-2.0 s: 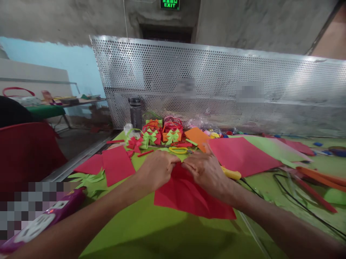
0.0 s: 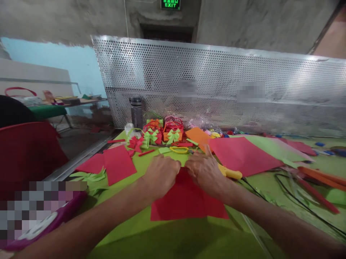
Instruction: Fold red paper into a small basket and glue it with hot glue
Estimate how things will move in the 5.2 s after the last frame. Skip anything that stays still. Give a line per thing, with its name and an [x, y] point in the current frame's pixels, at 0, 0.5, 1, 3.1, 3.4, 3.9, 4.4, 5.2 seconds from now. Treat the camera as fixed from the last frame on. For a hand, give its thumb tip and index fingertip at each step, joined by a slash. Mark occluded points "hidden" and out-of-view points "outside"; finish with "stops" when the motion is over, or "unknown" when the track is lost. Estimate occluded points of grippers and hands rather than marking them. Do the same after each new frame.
creased red paper sheet: [187, 196] [187, 201] [187, 167] [179, 175] [177, 180] stops
left hand: [169, 169]/[171, 175] [170, 174]/[173, 177] [182, 153]/[183, 148] [177, 188]/[178, 192] [173, 194]/[171, 200] [170, 194]/[172, 203] [168, 194]/[168, 203] [173, 196]/[177, 204]
right hand: [191, 167]/[191, 175] [193, 171]/[191, 178] [199, 150]/[192, 153] [189, 204]/[194, 201] [189, 209]/[189, 208] stops

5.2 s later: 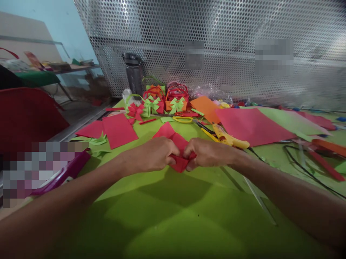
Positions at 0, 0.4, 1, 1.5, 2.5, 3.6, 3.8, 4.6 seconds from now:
creased red paper sheet: [177, 145] [178, 143] [176, 142] [175, 142] [176, 142] [171, 141] [171, 142] [170, 138]
right hand: [189, 170]/[189, 170] [186, 170]/[190, 169] [187, 164]/[182, 166] [189, 165]/[183, 167] [187, 164]/[188, 168] [175, 164]/[179, 168] [175, 162]/[177, 168] [179, 154]/[180, 160]

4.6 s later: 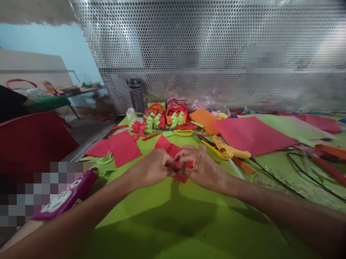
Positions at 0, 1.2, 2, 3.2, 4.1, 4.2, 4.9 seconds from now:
left hand: [172, 173]/[169, 179] [174, 169]/[169, 176] [170, 161]/[173, 166] [173, 168]/[169, 172] [171, 172]/[174, 177] [170, 175]/[170, 180] [171, 176]/[170, 182]
right hand: [182, 170]/[183, 176] [186, 165]/[182, 170] [188, 160]/[192, 167] unknown

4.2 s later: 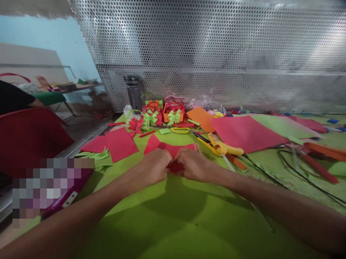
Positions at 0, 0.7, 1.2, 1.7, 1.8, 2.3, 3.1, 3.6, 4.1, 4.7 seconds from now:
creased red paper sheet: [173, 153] [172, 152] [169, 151] [186, 165] [188, 179] [179, 187] [152, 181] [173, 148] [174, 151] [170, 152]
left hand: [166, 170]/[165, 175] [166, 171]/[166, 176] [169, 170]/[167, 177] [157, 160]/[166, 172] [155, 161]/[165, 172] [163, 155]/[170, 164] [169, 158]/[182, 147] [173, 172]/[171, 169] [170, 173]/[161, 176] [169, 177]/[160, 176]
right hand: [179, 171]/[183, 172] [179, 171]/[183, 172] [184, 166]/[184, 172] [183, 138]/[183, 140] [186, 137]/[186, 135] [188, 154]/[188, 157] [185, 167]/[166, 172] [184, 162]/[181, 168] [188, 162]/[183, 166] [189, 160]/[181, 166]

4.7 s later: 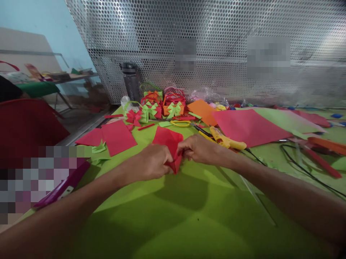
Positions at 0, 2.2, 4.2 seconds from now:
creased red paper sheet: [170, 145] [178, 129] [163, 148]
left hand: [169, 171]/[160, 170] [163, 129]/[179, 136] [145, 109]/[152, 133]
right hand: [190, 154]/[182, 160] [172, 145]/[172, 147] [165, 189]/[175, 183]

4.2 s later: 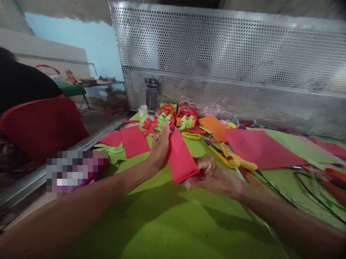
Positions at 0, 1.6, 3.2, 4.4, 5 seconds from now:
creased red paper sheet: [181, 157] [203, 137] [202, 138] [192, 138] [190, 150]
left hand: [169, 120]/[171, 141] [188, 149]/[189, 152] [189, 150]/[188, 155] [184, 141]/[182, 144] [182, 159]/[180, 166]

